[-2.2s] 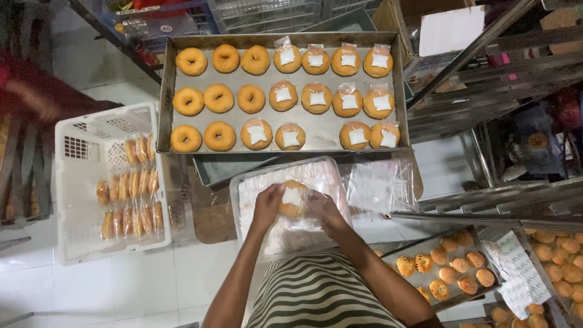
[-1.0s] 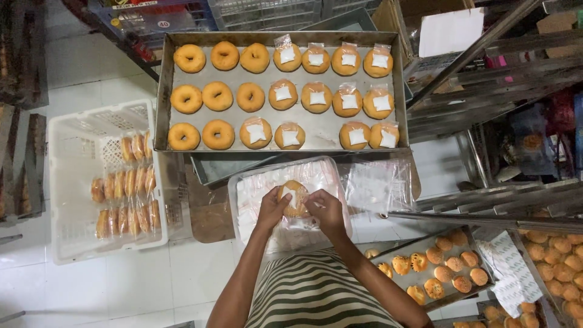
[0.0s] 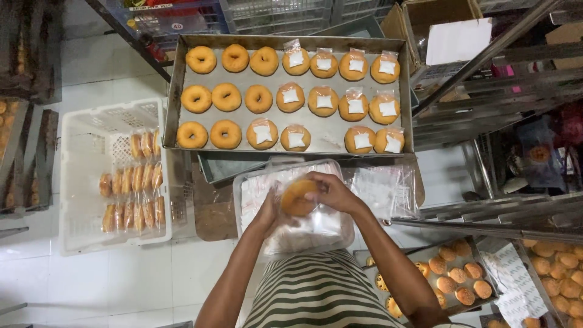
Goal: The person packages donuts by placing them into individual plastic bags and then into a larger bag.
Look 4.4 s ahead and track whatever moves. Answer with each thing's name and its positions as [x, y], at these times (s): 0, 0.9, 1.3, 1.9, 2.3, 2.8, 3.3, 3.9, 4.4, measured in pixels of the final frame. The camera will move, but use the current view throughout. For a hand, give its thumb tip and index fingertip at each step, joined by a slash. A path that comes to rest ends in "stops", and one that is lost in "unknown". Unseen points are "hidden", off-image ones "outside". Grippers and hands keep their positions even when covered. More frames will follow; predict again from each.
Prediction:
donut in clear plastic bag: [299, 197] [300, 183] [302, 187] [296, 187] [298, 182] [291, 188] [289, 188] [288, 192] [293, 197]
left hand: [274, 181]/[294, 189] [258, 168]/[282, 153] [255, 169]/[270, 150] [249, 164]/[252, 150] [300, 182]/[291, 151] [304, 196]/[293, 159] [276, 173]/[280, 162] [254, 177]/[277, 160] [271, 176]/[288, 157]
right hand: [305, 199]/[301, 182] [318, 174]/[311, 164] [326, 166]/[316, 169] [331, 164]/[318, 169] [337, 158]/[321, 161] [284, 171]/[288, 164] [328, 154]/[326, 140] [318, 154]/[309, 170] [290, 157]/[290, 151]

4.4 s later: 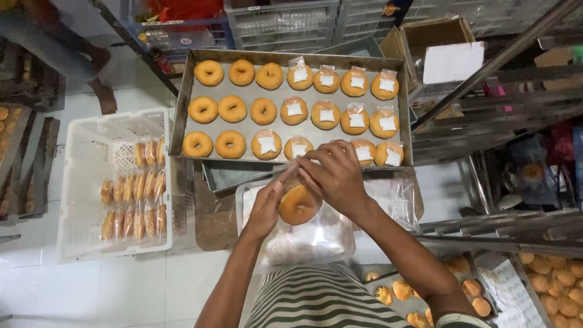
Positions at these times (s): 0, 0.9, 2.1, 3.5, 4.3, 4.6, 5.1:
donut in clear plastic bag: [299, 204] [288, 206] [299, 200] [270, 214] [177, 210] [124, 208] [142, 212]
left hand: [278, 183]/[295, 166] [253, 179]/[272, 159] [258, 205]/[259, 215] [275, 222]/[275, 208] [187, 213]/[173, 211] [130, 209]/[117, 209] [151, 222]/[135, 216]
right hand: [298, 165]/[298, 159] [318, 191]/[304, 166] [323, 176]/[335, 187] [296, 203]/[299, 201] [306, 203]/[305, 204] [317, 216]/[315, 219] [326, 221]/[321, 224]

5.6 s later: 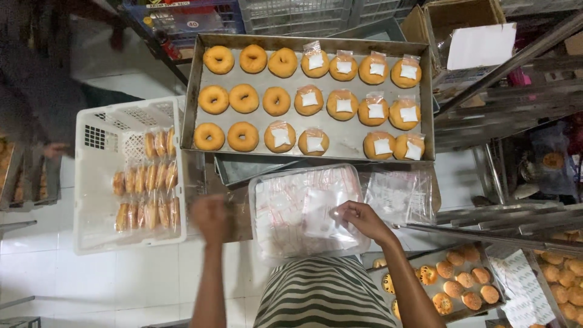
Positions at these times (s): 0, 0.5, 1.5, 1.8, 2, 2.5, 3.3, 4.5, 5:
clear plastic bag: hidden hidden hidden hidden [336, 212] [335, 209] [344, 202] [350, 197] [336, 204]
left hand: [220, 199]/[219, 200] [311, 203]/[312, 186] [316, 190]/[309, 194] [314, 192]/[320, 176] [318, 190]/[323, 185] [330, 184]/[327, 194] [333, 188]/[325, 195] [337, 196]/[353, 191] [332, 197]/[331, 193]
right hand: [344, 213]/[336, 213] [362, 230]/[356, 231] [408, 257]/[415, 240] [408, 255]/[417, 246] [406, 241]/[409, 238] [354, 205]/[352, 206] [365, 195]/[361, 195] [359, 193]/[360, 182] [347, 201]/[343, 193]

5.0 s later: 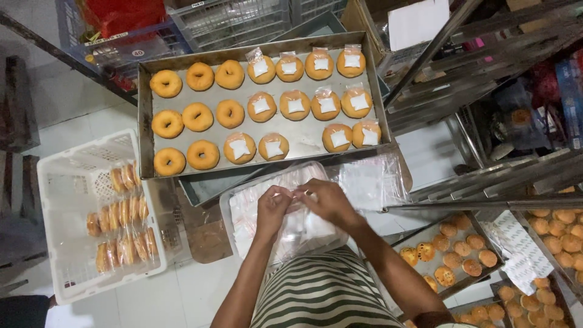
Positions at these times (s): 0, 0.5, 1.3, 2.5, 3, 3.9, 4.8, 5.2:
donut with white sugar packet: [337, 138] [337, 138] [332, 137] [286, 210] [287, 211] [284, 196] [283, 196] [296, 187]
clear plastic bag: [295, 202] [292, 210] [287, 210] [271, 215] [278, 200] [282, 190] [282, 192] [295, 187]
left hand: [290, 197]/[290, 193] [287, 208]/[288, 205] [275, 208]/[277, 204] [263, 200]/[266, 198] [279, 199]/[279, 188] [289, 210]/[295, 192] [304, 217]/[307, 205] [285, 188]/[288, 180]
right hand: [302, 198]/[298, 191] [331, 127]/[334, 123] [332, 142]/[332, 130] [297, 204]/[290, 200] [290, 205]/[285, 204] [299, 202]/[292, 206] [298, 204]/[298, 204] [295, 200]/[309, 184]

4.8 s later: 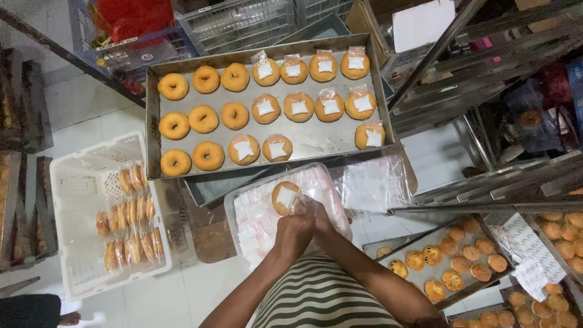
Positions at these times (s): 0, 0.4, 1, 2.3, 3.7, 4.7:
donut with white sugar packet: [287, 198] [300, 189] [300, 196] [298, 185] [301, 195] [302, 207]
clear plastic bag: [287, 194] [299, 189] [300, 194] [298, 178] [301, 187] [301, 198]
left hand: [308, 219]/[311, 207] [289, 190]/[292, 182] [288, 177]/[301, 174] [271, 170]/[287, 160] [257, 171]/[279, 152] [286, 181]/[309, 177]
right hand: [302, 206]/[302, 206] [299, 202]/[314, 186] [316, 214]/[310, 165] [321, 165]/[305, 154] [325, 153]/[325, 161] [308, 166]/[304, 165]

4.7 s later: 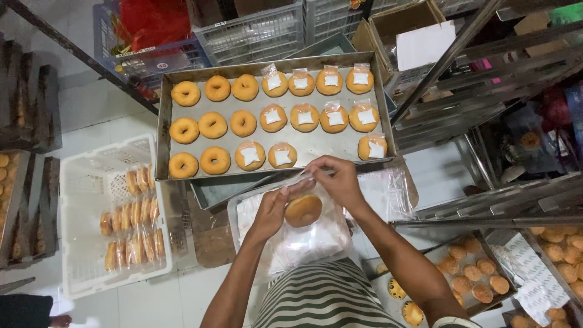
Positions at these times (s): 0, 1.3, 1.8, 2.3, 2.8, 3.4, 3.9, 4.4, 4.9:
donut with white sugar packet: [303, 210] [305, 195] [305, 196] [320, 195] [303, 206] [290, 206] [227, 218] [110, 239] [110, 251]
clear plastic bag: [302, 202] [305, 191] [306, 192] [321, 192] [305, 201] [292, 200] [226, 214] [109, 238] [110, 250]
left hand: [289, 185]/[312, 182] [277, 186]/[287, 175] [275, 193]/[280, 201] [277, 206]/[277, 216] [299, 223]/[304, 190] [285, 225]/[289, 195] [233, 217]/[231, 216] [115, 242]/[98, 241] [134, 255]/[112, 244]
right hand: [311, 171]/[307, 170] [322, 174]/[319, 184] [338, 177]/[329, 179] [342, 175]/[361, 186] [318, 182]/[337, 191] [301, 189]/[306, 190] [306, 183]/[309, 189] [330, 195]/[324, 199] [330, 198]/[324, 202]

